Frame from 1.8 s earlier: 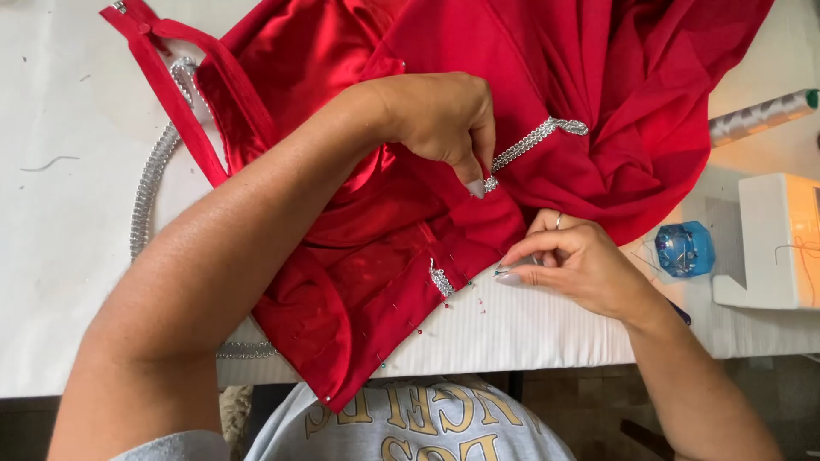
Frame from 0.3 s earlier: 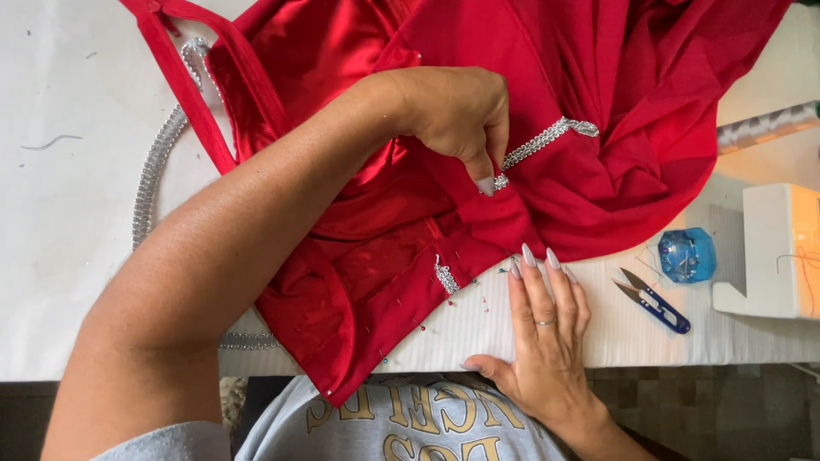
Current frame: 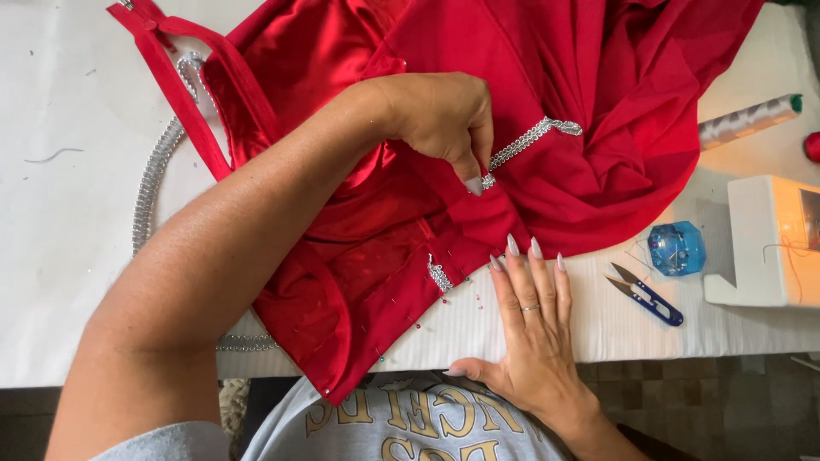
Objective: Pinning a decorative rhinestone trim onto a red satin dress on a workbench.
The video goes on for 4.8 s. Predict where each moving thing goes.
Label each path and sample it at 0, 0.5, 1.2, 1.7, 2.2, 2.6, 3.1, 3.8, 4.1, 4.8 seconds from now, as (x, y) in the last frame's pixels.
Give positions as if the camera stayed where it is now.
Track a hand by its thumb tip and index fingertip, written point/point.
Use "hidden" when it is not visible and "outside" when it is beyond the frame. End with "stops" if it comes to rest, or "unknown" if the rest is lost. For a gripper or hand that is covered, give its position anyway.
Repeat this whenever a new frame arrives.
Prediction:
red satin dress: (471, 147) (470, 146) (468, 146) (462, 147) (457, 149) (457, 148) (457, 146) (460, 146) (461, 146) (468, 128)
short silver rhinestone trim: (523, 142) (521, 143) (520, 142) (520, 142) (519, 138) (520, 136) (521, 136) (524, 134) (525, 133) (535, 127)
ball-head sewing pin: hidden (482, 317) (485, 362) (577, 232) (504, 176) (496, 179) (478, 177) (486, 175) (511, 180) (524, 216)
left hand: (473, 196)/(482, 178) (472, 195)/(480, 178) (471, 194)/(481, 179) (471, 196)/(482, 177) (472, 193)/(487, 172) (473, 195)/(488, 170) (469, 188)/(489, 166) (474, 188)/(489, 165) (479, 181)/(497, 163) (498, 169)/(514, 151)
right hand: (452, 373)/(494, 265) (469, 380)/(486, 323) (474, 368)/(486, 370) (583, 237)/(594, 235) (520, 168)/(524, 168) (511, 173)/(518, 174) (489, 182)/(496, 179) (500, 185)/(511, 186) (531, 181)/(540, 183) (480, 240)/(480, 241)

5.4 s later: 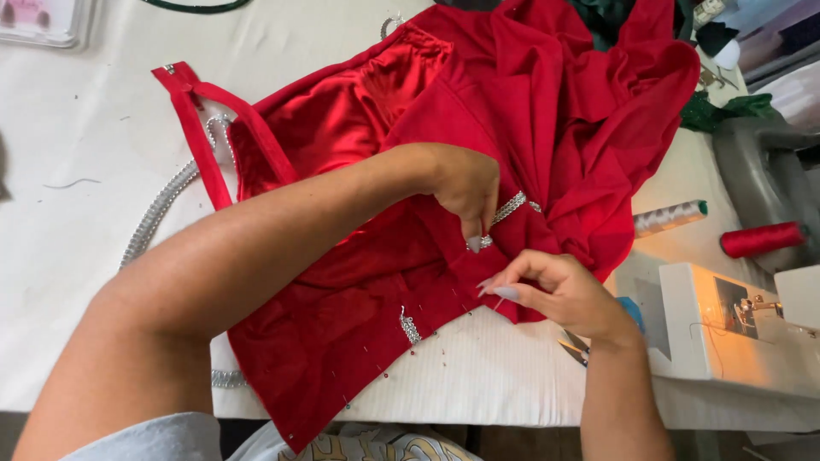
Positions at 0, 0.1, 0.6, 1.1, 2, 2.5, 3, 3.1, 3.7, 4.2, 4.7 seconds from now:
red satin dress: (461, 199) (460, 202) (443, 210) (444, 215) (456, 205) (457, 201) (451, 200) (449, 201) (442, 218) (446, 216) (457, 207)
ball-head sewing pin: (498, 302) hidden hidden hidden hidden (496, 221) (486, 217) (483, 217) (477, 218) (487, 224) (491, 217)
left hand: (478, 245)/(489, 232) (470, 244)/(481, 231) (461, 251)/(471, 232) (457, 242)/(473, 225) (471, 245)/(480, 234) (475, 243)/(486, 232) (471, 244)/(480, 227) (469, 246)/(480, 227) (462, 246)/(473, 227) (474, 246)/(483, 234) (473, 238)/(477, 232)
right hand: (501, 296)/(502, 293) (492, 291)/(494, 291) (512, 291)/(515, 291) (468, 286)/(475, 287) (492, 265)/(491, 265) (515, 221)/(517, 224) (503, 223)/(506, 228) (494, 225)/(502, 228) (483, 219)/(495, 225) (496, 218)/(499, 216) (494, 230)/(493, 208)

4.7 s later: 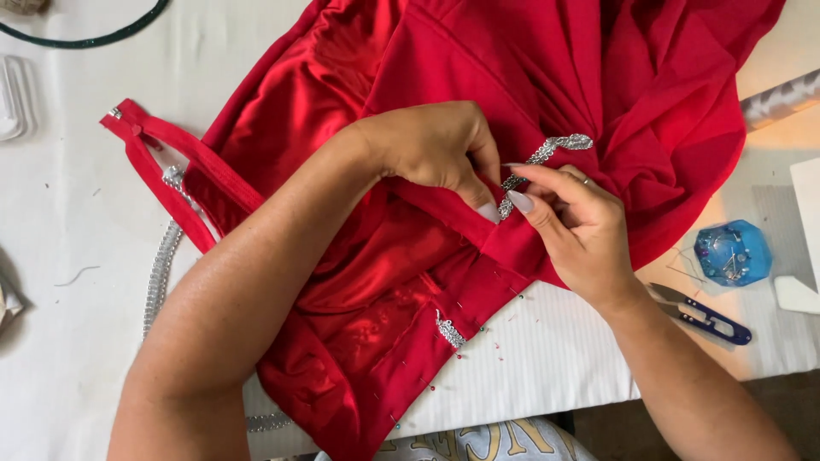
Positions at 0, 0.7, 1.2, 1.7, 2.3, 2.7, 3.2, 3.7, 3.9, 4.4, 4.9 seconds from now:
red satin dress: (471, 173) (469, 173) (466, 179) (467, 184) (466, 178) (449, 193) stops
short silver rhinestone trim: (536, 160) (536, 160) (528, 168) (527, 165) (528, 166) (520, 175) stops
blue thread snips: (702, 316) (702, 316) (702, 316) (702, 316) (702, 316) (699, 315) (696, 313) (702, 308) (692, 307) (504, 299) (514, 292)
ball-head sewing pin: (510, 187) (506, 195) (501, 197) (503, 203) (496, 205) (491, 206) stops
left hand: (493, 218)/(500, 204) (487, 215)/(507, 189) (478, 224)/(499, 205) (478, 225)/(494, 214) (472, 221)/(492, 208) (458, 161)/(462, 148) (423, 369)/(410, 329) (442, 346)/(420, 335) (427, 342)/(424, 336) (451, 343)/(437, 348) (440, 347)/(444, 331)
right hand: (521, 198)/(516, 168) (507, 207)/(514, 164) (501, 208)/(509, 176) (513, 192)/(521, 203) (543, 185)/(534, 189) (674, 332)/(676, 311) (687, 319)/(703, 303) (685, 304)/(699, 270) (676, 308)/(676, 302) (475, 326)/(448, 283) (476, 323)/(479, 313)

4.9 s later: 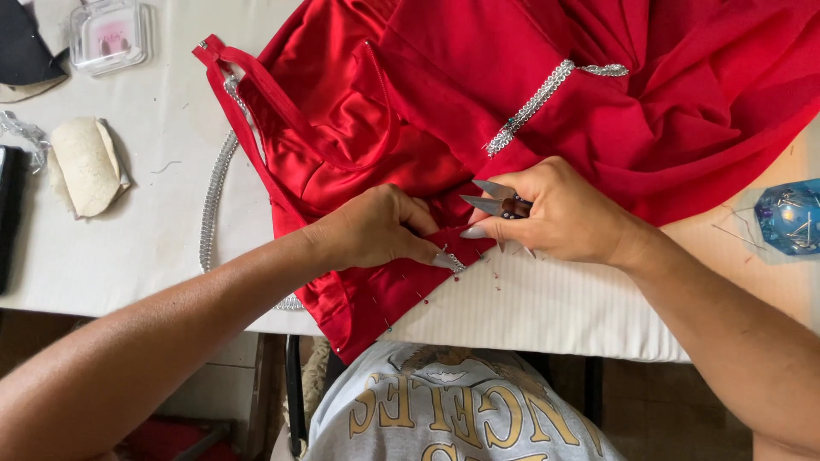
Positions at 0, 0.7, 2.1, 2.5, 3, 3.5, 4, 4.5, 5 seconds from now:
red satin dress: (477, 128) (485, 118) (502, 114) (504, 122) (505, 123) (504, 128) stops
short silver rhinestone trim: (539, 99) (539, 99) (539, 99) (539, 99) (569, 75) (573, 69) (570, 73) (570, 78) (572, 80)
blue thread snips: (507, 206) (556, 195) (574, 215) (580, 180) (599, 218) (529, 236) (490, 206) stops
left hand: (439, 262)/(447, 250) (433, 262)/(444, 239) (474, 146)/(488, 97) (471, 148)/(490, 96) (509, 173)/(535, 127) (523, 168)/(532, 156) (541, 166)/(527, 150) stops
right hand: (472, 238)/(476, 230) (518, 233)/(517, 206) (544, 201)/(541, 202) (555, 196)/(535, 188) (564, 214)/(542, 235) (543, 217)/(494, 238) (505, 189)/(490, 211) (508, 192)/(489, 215) (506, 192)/(486, 219)

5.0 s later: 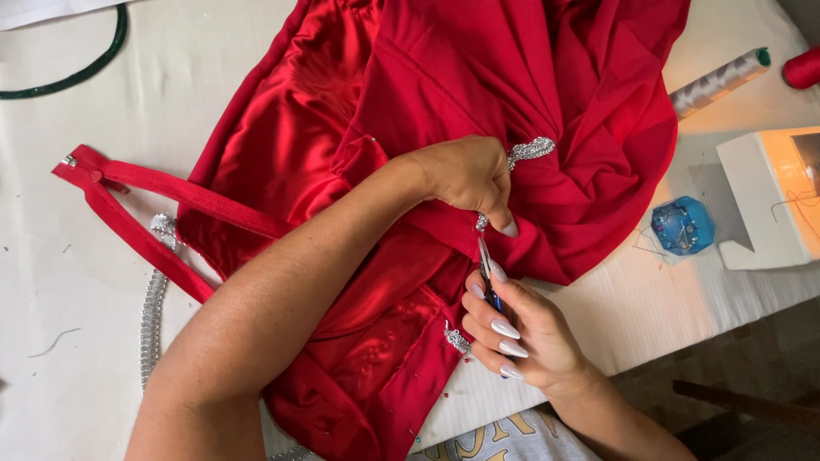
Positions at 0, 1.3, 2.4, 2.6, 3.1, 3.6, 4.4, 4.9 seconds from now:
left hand: (512, 235)/(492, 222) (525, 232)/(484, 217) (478, 226)/(527, 216) (470, 221)/(502, 236) stops

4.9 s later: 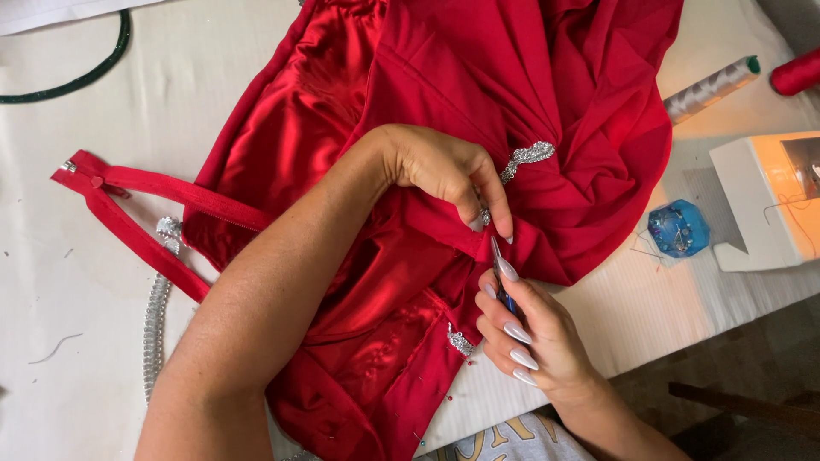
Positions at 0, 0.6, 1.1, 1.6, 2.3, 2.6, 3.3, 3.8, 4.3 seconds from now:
blue thread snips: (507, 297) (500, 293) (505, 301) (509, 290) (509, 296) (508, 297) (514, 289) (514, 286) (531, 328)
right hand: (505, 267)/(493, 299) (496, 262)/(489, 294) (491, 263)/(487, 295) (505, 261)/(487, 287) (498, 255)/(495, 303) (494, 257)/(497, 306) (508, 259)/(490, 283) (509, 257)/(496, 279) (524, 305)/(509, 315)

